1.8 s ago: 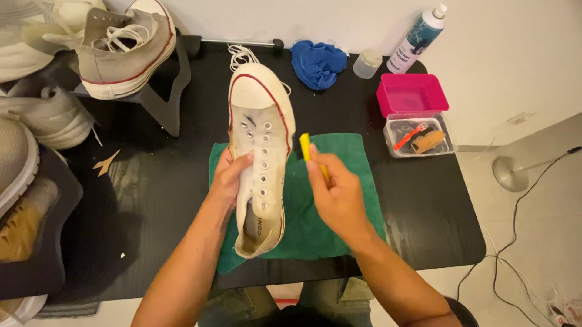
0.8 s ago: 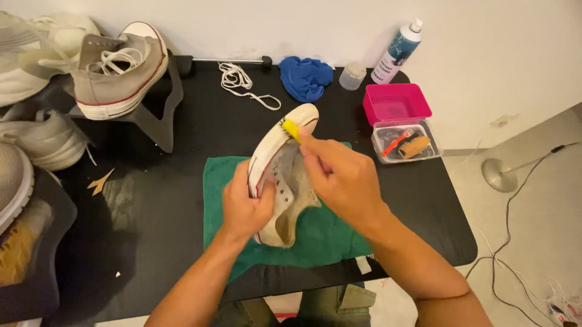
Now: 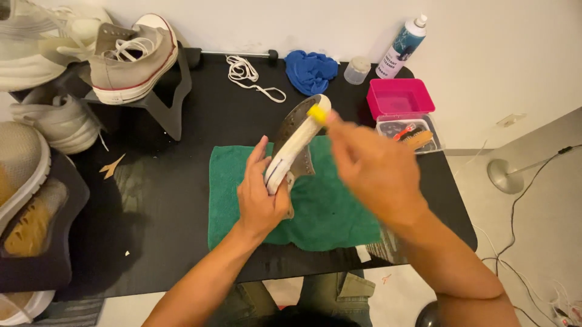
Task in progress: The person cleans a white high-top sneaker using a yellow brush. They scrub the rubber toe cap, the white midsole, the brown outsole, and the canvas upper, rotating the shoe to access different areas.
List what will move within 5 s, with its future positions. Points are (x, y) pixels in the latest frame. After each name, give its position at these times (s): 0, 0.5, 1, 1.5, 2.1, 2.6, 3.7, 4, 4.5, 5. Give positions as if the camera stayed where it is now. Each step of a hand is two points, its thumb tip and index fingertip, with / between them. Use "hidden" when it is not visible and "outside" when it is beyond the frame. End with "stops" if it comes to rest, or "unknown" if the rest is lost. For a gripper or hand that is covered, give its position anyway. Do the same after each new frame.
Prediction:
white canvas sneaker without laces: (293, 154) (289, 149) (288, 181) (292, 193) (293, 186) (288, 185) (282, 182) stops
yellow cleaning brush: (321, 117) (295, 153) (293, 147) (300, 137) (294, 146) (276, 170) (275, 206) (273, 202) (288, 247) (273, 199)
left hand: (281, 173)/(272, 163) (283, 175)/(271, 162) (283, 183)/(271, 155) (284, 175)/(282, 153) (258, 137)/(291, 148) (275, 148)/(277, 148) (265, 146)/(268, 147) (265, 146)/(266, 146) (263, 146)/(266, 145) (271, 151)/(271, 145)
right hand: (335, 136)/(329, 127) (309, 170)/(301, 163) (296, 155)/(289, 149) (302, 145)/(298, 135) (303, 151)/(291, 147) (294, 178)/(295, 180) (292, 213)/(297, 212) (291, 211)/(298, 209) (307, 248)/(303, 249) (296, 205)/(301, 203)

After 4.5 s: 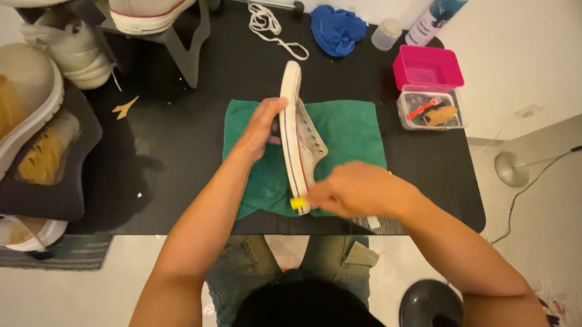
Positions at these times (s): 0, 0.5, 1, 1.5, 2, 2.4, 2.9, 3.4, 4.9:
white canvas sneaker without laces: (297, 139) (301, 140) (300, 144) (306, 149) (307, 152) (312, 98) (313, 87) (323, 87) (323, 105)
yellow cleaning brush: (302, 202) (292, 152) (296, 116) (314, 76) (298, 134) (414, 36) (344, 68) (377, 48) (399, 45)
left hand: (283, 100)/(284, 102) (292, 105)/(289, 101) (278, 109)/(295, 96) (297, 156)/(299, 96) (300, 157)/(299, 99) (311, 147)/(291, 48) (323, 122)/(289, 39) (343, 134)/(296, 48) (311, 96)/(316, 45)
right hand: (322, 204)/(317, 206) (315, 160)/(320, 160) (316, 125)/(302, 119) (331, 96)/(332, 95) (315, 142)/(308, 145) (400, 43)/(403, 23) (347, 84)/(347, 80) (370, 57)/(372, 47) (390, 50)/(396, 37)

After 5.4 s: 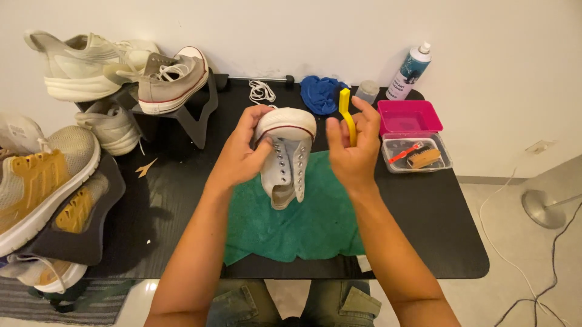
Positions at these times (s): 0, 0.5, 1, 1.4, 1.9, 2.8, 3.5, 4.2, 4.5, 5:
white canvas sneaker without laces: (286, 155) (276, 150) (270, 141) (287, 171) (277, 186) (269, 187) stops
yellow cleaning brush: (347, 116) (315, 127) (305, 135) (322, 119) (290, 161) (288, 167) (284, 160) (405, 145) (400, 145) (412, 140)
left hand: (269, 143)/(272, 112) (267, 123)/(267, 102) (248, 101)/(258, 91) (270, 114)/(286, 114) (265, 136)/(285, 138) (258, 138)/(274, 139) (258, 134)/(274, 137) (258, 129)/(280, 138) (258, 129)/(282, 138) (262, 135)/(281, 137)
right hand: (333, 120)/(355, 101) (308, 131)/(307, 127) (299, 138)/(300, 135) (319, 125)/(318, 113) (295, 165)/(306, 173) (290, 173)/(292, 174) (290, 165)/(290, 165) (408, 147)/(406, 144) (402, 150)/(401, 149) (413, 146)/(415, 139)

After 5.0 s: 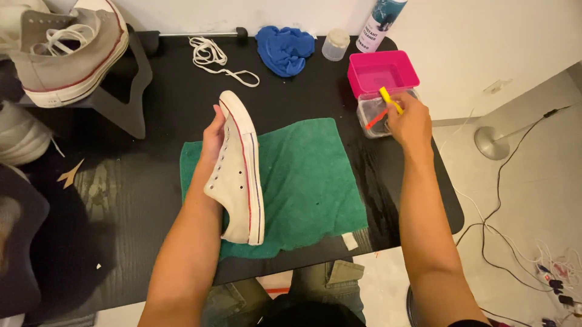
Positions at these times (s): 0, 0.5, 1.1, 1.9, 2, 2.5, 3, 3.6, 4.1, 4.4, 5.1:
yellow cleaning brush: (390, 100) (404, 93) (287, 133) (242, 171) (247, 187) (244, 192) (244, 179) (264, 216) (253, 189) (253, 157) (278, 174)
right hand: (391, 107)/(393, 99) (411, 103)/(404, 104) (291, 143)/(283, 122) (250, 188)/(242, 170) (257, 205)/(248, 187) (257, 208)/(252, 204) (257, 190)/(255, 188) (267, 225)/(262, 225) (260, 196)/(258, 196) (265, 168)/(263, 167) (279, 182)/(279, 181)

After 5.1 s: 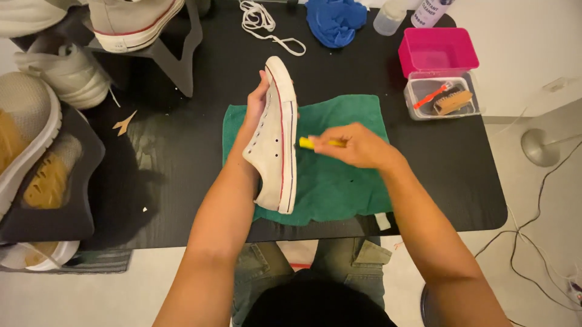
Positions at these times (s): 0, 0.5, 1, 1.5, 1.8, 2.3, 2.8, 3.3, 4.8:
white canvas sneaker without laces: (274, 137) (277, 137) (275, 137) (274, 135) (275, 135) (276, 135) (277, 139) (286, 140) (311, 133)
yellow cleaning brush: (317, 143) (318, 114) (303, 183) (294, 207) (291, 204) (292, 221) (302, 128) (312, 78) (461, 110)
left hand: (262, 75)/(292, 84) (265, 80)/(284, 78) (263, 78)/(287, 78) (261, 69)/(282, 82) (263, 70)/(286, 80) (263, 70)/(287, 86) (263, 80)/(283, 78) (278, 71)/(301, 75) (311, 93)/(307, 72)
right hand: (318, 151)/(318, 150) (315, 118)/(310, 112) (310, 189)/(305, 192) (303, 210)/(307, 213) (303, 211)/(304, 212) (306, 226)/(293, 217) (302, 138)/(303, 139) (315, 94)/(319, 105) (349, 112)/(350, 90)

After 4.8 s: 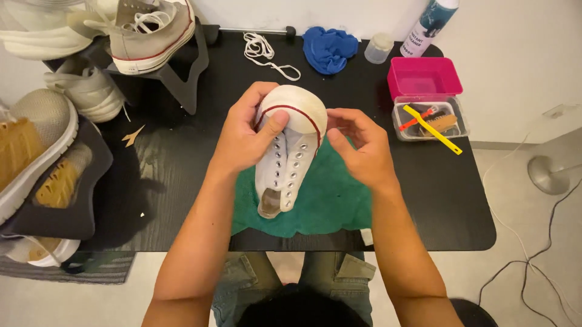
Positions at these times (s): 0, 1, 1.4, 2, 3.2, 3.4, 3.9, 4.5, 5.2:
white canvas sneaker without laces: (288, 148) (291, 135) (282, 138) (290, 163) (259, 142) (272, 144) (289, 142) (285, 139) (288, 143)
yellow cleaning brush: (432, 130) (432, 130) (432, 130) (422, 120) (453, 107) (450, 99) (343, 148) (296, 155) (314, 150)
left hand: (287, 113)/(286, 95) (313, 179)/(256, 111) (298, 180)/(262, 108) (297, 189)/(273, 138) (244, 185)/(231, 163) (239, 177)/(250, 155) (265, 168)/(268, 135) (260, 176)/(246, 145) (267, 179)/(253, 156)
right hand: (327, 131)/(328, 112) (306, 131)/(345, 96) (344, 125)/(353, 108) (430, 129)/(428, 124) (460, 125)/(462, 116) (459, 122)/(458, 108) (351, 164)/(349, 151) (308, 174)/(306, 169) (330, 169)/(327, 171)

